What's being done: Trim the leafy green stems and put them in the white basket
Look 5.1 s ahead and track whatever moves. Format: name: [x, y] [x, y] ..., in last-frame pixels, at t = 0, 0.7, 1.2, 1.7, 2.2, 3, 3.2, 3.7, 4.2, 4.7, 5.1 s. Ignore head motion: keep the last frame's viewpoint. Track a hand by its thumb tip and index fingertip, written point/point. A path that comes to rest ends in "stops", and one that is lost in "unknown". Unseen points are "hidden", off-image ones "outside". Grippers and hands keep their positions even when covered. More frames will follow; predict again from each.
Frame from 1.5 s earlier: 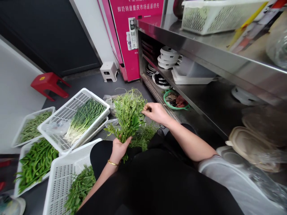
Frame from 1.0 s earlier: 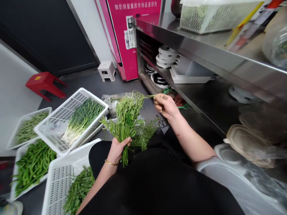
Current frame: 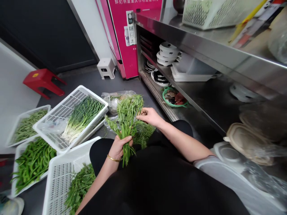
bunch of leafy green stems: [127, 121] [128, 122] [122, 120] [121, 122] [119, 123] [128, 123] [129, 125] [124, 126] [131, 130] [128, 132] [129, 132]
left hand: [133, 137]/[132, 136] [133, 138]/[133, 134] [125, 139]/[126, 134] [125, 140]/[126, 135] [123, 141]/[125, 136] [128, 146]/[129, 142] [128, 148]/[129, 144] [125, 147]/[126, 142] [127, 147]/[129, 150] [133, 144]/[131, 146] [132, 141]/[131, 144]
right hand: [136, 116]/[140, 117] [142, 125]/[143, 125] [178, 87]/[177, 87] [142, 116]/[137, 115] [143, 118]/[140, 118] [147, 120]/[146, 120] [144, 124]/[147, 125] [176, 95]/[174, 96] [149, 121]/[146, 118] [136, 126]/[134, 126] [135, 126]/[137, 127]

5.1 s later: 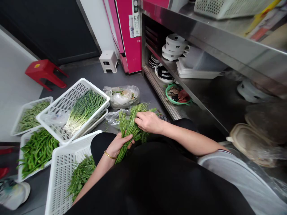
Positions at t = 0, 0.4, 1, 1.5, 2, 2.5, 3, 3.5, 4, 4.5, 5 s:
bunch of leafy green stems: [131, 127] [132, 121] [137, 124] [136, 125] [135, 131] [134, 129] [136, 125] [135, 127] [137, 126] [133, 127] [129, 123]
left hand: [133, 136]/[133, 139] [135, 136]/[131, 141] [134, 137]/[134, 142] [138, 141]/[133, 141] [140, 144]/[137, 142] [138, 141]/[134, 139] [137, 141]/[135, 139] [137, 142]/[134, 140] [136, 143]/[132, 143] [136, 143]/[134, 140] [132, 137]/[129, 139]
right hand: [137, 121]/[139, 122] [149, 120]/[149, 120] [154, 107]/[150, 100] [151, 133]/[153, 133] [140, 125]/[142, 125] [138, 121]/[138, 122] [151, 112]/[148, 111] [143, 125]/[143, 126] [171, 87]/[172, 88] [143, 125]/[142, 125] [149, 129]/[146, 125]

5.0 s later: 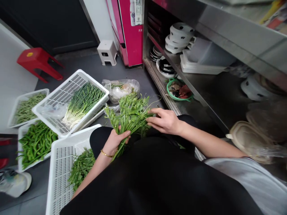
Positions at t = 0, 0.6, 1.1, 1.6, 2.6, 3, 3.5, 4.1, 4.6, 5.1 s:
bunch of leafy green stems: [129, 118] [129, 119] [130, 120] [127, 117] [135, 121] [131, 121] [130, 121] [131, 122] [131, 121] [135, 122]
left hand: [131, 132]/[128, 134] [133, 133]/[130, 135] [130, 134]/[127, 135] [128, 130]/[128, 129] [134, 136]/[130, 139] [134, 136]/[134, 132] [134, 135]/[134, 130] [134, 135]/[134, 130] [134, 136]/[135, 130] [134, 138]/[133, 133]
right hand: [150, 125]/[146, 120] [142, 123]/[144, 124] [170, 72]/[167, 74] [143, 127]/[139, 126] [151, 111]/[147, 106] [146, 128]/[145, 125] [143, 121]/[141, 121] [142, 124]/[143, 124] [141, 125]/[140, 126] [163, 96]/[159, 94]

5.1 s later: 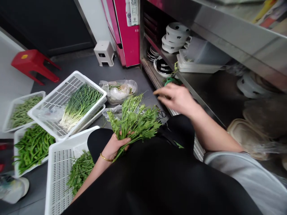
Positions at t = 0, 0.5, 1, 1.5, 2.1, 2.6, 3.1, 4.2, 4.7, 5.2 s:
bunch of leafy green stems: [132, 123] [130, 125] [129, 126] [130, 126] [128, 127] [128, 127] [128, 129] [126, 126] [130, 125] [123, 125]
left hand: [131, 139]/[130, 134] [129, 141]/[129, 135] [128, 144]/[128, 139] [127, 145]/[129, 142] [126, 147]/[128, 142] [125, 147]/[126, 142] [127, 146]/[128, 142] [129, 142]/[129, 136] [130, 143]/[129, 137] [125, 136]/[127, 138]
right hand: [159, 96]/[155, 94] [142, 113]/[142, 113] [142, 116]/[138, 108] [147, 117]/[140, 114] [141, 118]/[138, 118] [149, 106]/[148, 107] [138, 123]/[139, 124] [133, 122]/[135, 123] [141, 107]/[136, 106] [132, 129]/[126, 127]

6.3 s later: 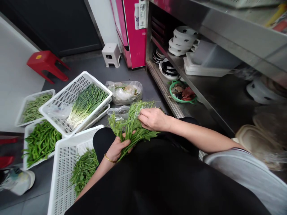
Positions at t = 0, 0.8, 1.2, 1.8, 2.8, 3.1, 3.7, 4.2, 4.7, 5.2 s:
bunch of leafy green stems: [132, 127] [135, 129] [137, 131] [140, 129] [138, 129] [139, 132] [139, 129] [136, 130] [136, 133] [140, 129]
left hand: [130, 140]/[135, 133] [134, 142]/[137, 136] [137, 142]/[139, 140] [136, 144]/[137, 143] [137, 150]/[134, 148] [138, 153]/[134, 151] [138, 146]/[133, 147] [139, 146]/[134, 148] [141, 148]/[135, 148] [138, 147]/[133, 149]
right hand: [140, 120]/[142, 121] [143, 118]/[144, 119] [141, 119]/[139, 116] [149, 102]/[149, 103] [149, 119]/[149, 118] [148, 116]/[145, 116] [149, 115]/[148, 116] [147, 119]/[144, 120] [142, 130]/[141, 129] [176, 79]/[177, 82]

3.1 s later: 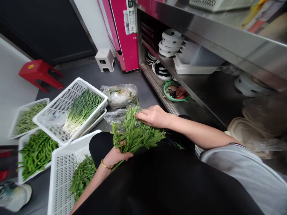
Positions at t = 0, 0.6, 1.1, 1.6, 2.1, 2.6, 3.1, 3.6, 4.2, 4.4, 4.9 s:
bunch of leafy green stems: [133, 134] [134, 131] [131, 132] [131, 136] [135, 131] [133, 139] [118, 119] [121, 117] [121, 121] [121, 120] [115, 118]
left hand: [134, 155]/[130, 153] [134, 148]/[129, 149] [135, 147]/[130, 151] [136, 150]/[131, 151] [134, 149]/[129, 151] [124, 147]/[132, 140] [99, 126]/[105, 111] [103, 124]/[106, 109] [109, 125]/[112, 112] [111, 125]/[113, 113] [98, 130]/[98, 113]
right hand: [140, 118]/[139, 117] [142, 117]/[141, 117] [140, 120]/[138, 121] [136, 131]/[135, 131] [164, 80]/[166, 82] [146, 129]/[140, 125] [154, 115]/[152, 115] [147, 114]/[143, 113] [130, 120]/[131, 121] [129, 118]/[129, 119] [160, 105]/[159, 103]

